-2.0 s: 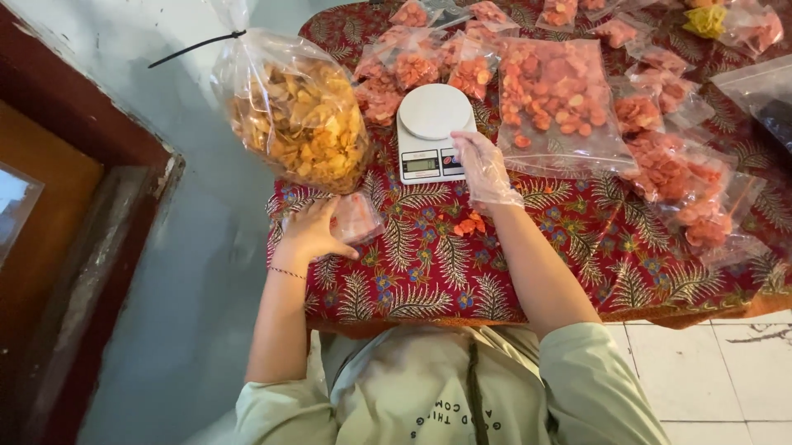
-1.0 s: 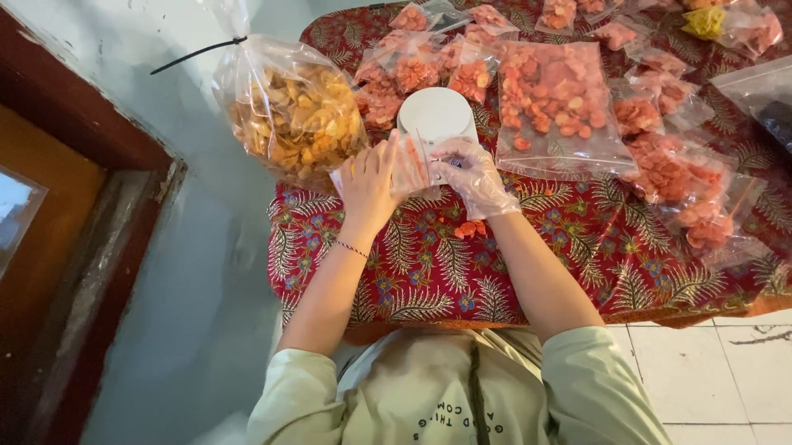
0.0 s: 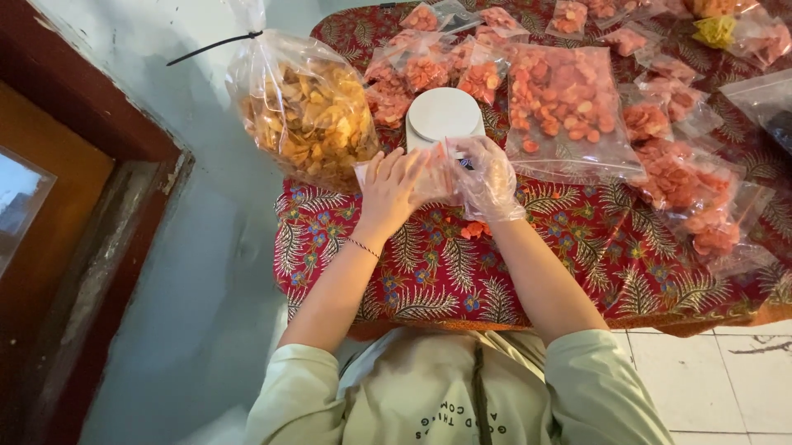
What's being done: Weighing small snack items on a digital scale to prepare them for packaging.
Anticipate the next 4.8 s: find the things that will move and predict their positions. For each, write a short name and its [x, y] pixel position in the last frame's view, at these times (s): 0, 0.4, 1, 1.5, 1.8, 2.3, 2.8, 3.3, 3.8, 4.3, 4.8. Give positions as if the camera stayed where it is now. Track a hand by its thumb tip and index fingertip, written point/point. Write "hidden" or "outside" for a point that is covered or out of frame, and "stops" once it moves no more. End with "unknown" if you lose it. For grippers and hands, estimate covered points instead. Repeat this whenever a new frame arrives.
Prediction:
pack of zip bags with yellow label: [413, 174] [414, 176] [413, 176] [411, 178] [412, 181] [416, 180] [406, 195] [372, 217] [371, 219] [374, 218] [394, 217]
left hand: [427, 187]/[426, 152] [438, 188]/[422, 148] [430, 184]/[432, 155] [432, 182]/[441, 161] [428, 183]/[442, 164] [445, 196]/[424, 147] [447, 223]/[431, 150] [434, 217]/[429, 159] [429, 218]/[423, 160] [440, 231]/[416, 151] [406, 227]/[389, 190]
right hand: [447, 161]/[452, 146] [449, 158]/[454, 153] [446, 159]/[450, 149] [446, 159]/[454, 154] [446, 164]/[457, 158] [445, 165]/[455, 158] [488, 191]/[485, 174] [430, 176]/[436, 163] [444, 164]/[445, 162] [437, 196]/[420, 188] [431, 180]/[418, 173]

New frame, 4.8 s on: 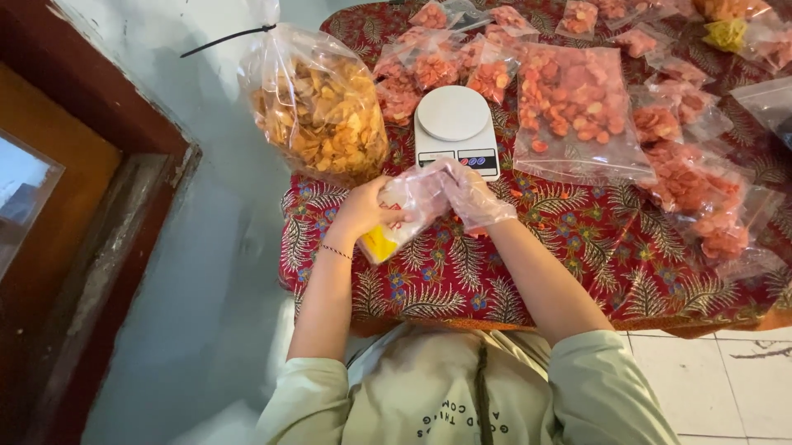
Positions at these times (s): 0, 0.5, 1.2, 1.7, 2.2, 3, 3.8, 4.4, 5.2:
pack of zip bags with yellow label: [401, 214] [398, 220] [363, 231] [346, 233] [367, 223] [326, 230] stops
small clear zip bag: [427, 185] [477, 150] [470, 170] [458, 192] [518, 151] [480, 202] [467, 187] [466, 148] [456, 144]
left hand: [413, 224]/[396, 187] [403, 212]/[392, 192] [366, 207]/[357, 183] [435, 203]/[430, 193] [371, 249]/[360, 234] [400, 229]/[393, 200] [436, 173]/[438, 141] [455, 165]/[461, 150] [462, 160]/[460, 152]
right hand: [439, 177]/[425, 170] [500, 132]/[496, 134] [479, 140]/[468, 135] [473, 141]/[467, 158] [528, 129]/[533, 124] [465, 177]/[460, 165] [472, 159]/[472, 154] [477, 147]/[481, 149] [463, 149]/[460, 156]

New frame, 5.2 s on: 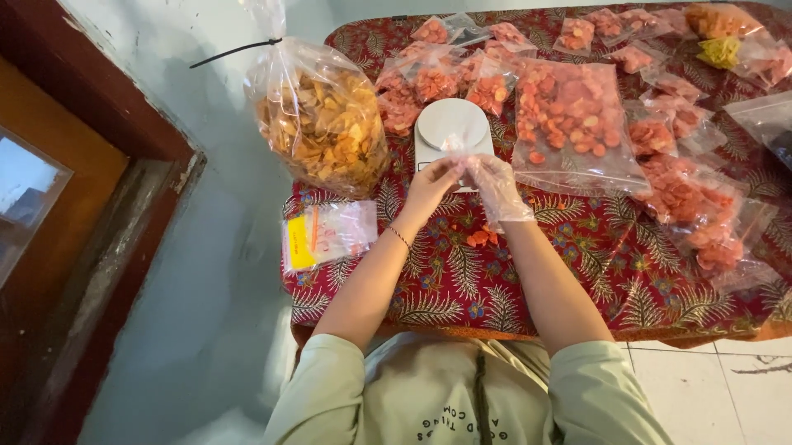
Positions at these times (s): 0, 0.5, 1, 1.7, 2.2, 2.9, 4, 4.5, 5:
left hand: [463, 169]/[461, 162] [453, 165]/[439, 146] [455, 163]/[458, 161] [482, 185]/[476, 187] [469, 171]/[458, 150] [460, 176]/[464, 172] [447, 160]/[449, 161] [437, 153]/[438, 143] [449, 163]/[435, 133]
right hand: [464, 158]/[461, 165] [465, 150]/[470, 148] [449, 159]/[472, 137] [509, 148]/[497, 110] [457, 162]/[543, 114] [459, 156]/[543, 114] [418, 219]/[443, 142] [420, 221]/[438, 145] [412, 222]/[425, 148]

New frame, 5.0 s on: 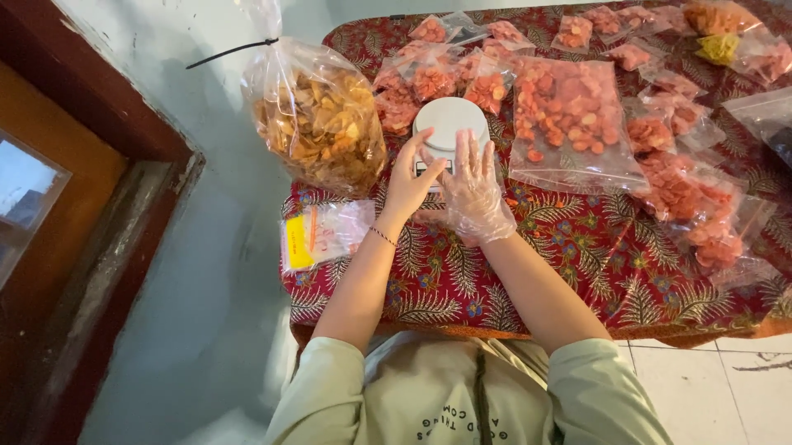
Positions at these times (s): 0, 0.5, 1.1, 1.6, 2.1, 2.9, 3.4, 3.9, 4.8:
left hand: [447, 162]/[432, 133] [440, 163]/[444, 161] [439, 159]/[439, 146] [441, 159]/[436, 129] [447, 177]/[439, 149] [446, 178]/[442, 178] [443, 165]/[442, 154] [440, 160]/[437, 155] [450, 167]/[442, 162]
right hand: [411, 221]/[423, 148] [411, 223]/[417, 158] [410, 214]/[409, 164] [414, 198]/[414, 156] [515, 135]/[504, 124] [527, 140]/[516, 151] [454, 169]/[453, 156] [440, 184]/[444, 169] [448, 178]/[448, 169]

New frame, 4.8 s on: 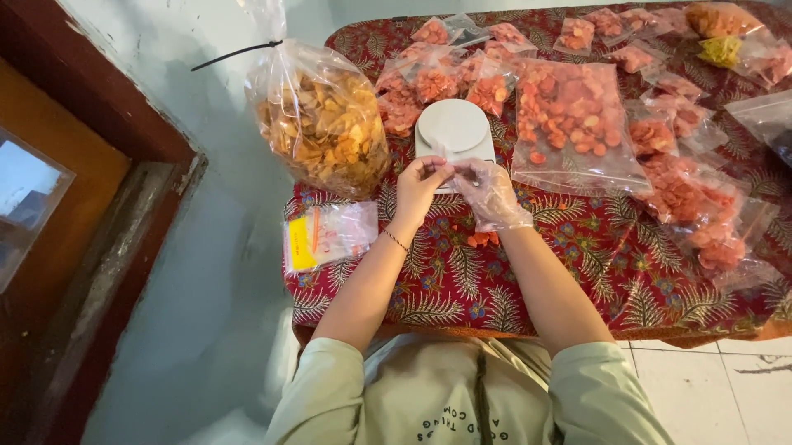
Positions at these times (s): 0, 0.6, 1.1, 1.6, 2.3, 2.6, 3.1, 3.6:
right hand: [451, 178]/[450, 170] [463, 161]/[457, 154] [455, 172]/[455, 161] [449, 175]/[449, 167] [451, 168]/[453, 162] [448, 171]/[446, 167] [472, 160]/[467, 163] [458, 170]/[454, 170]

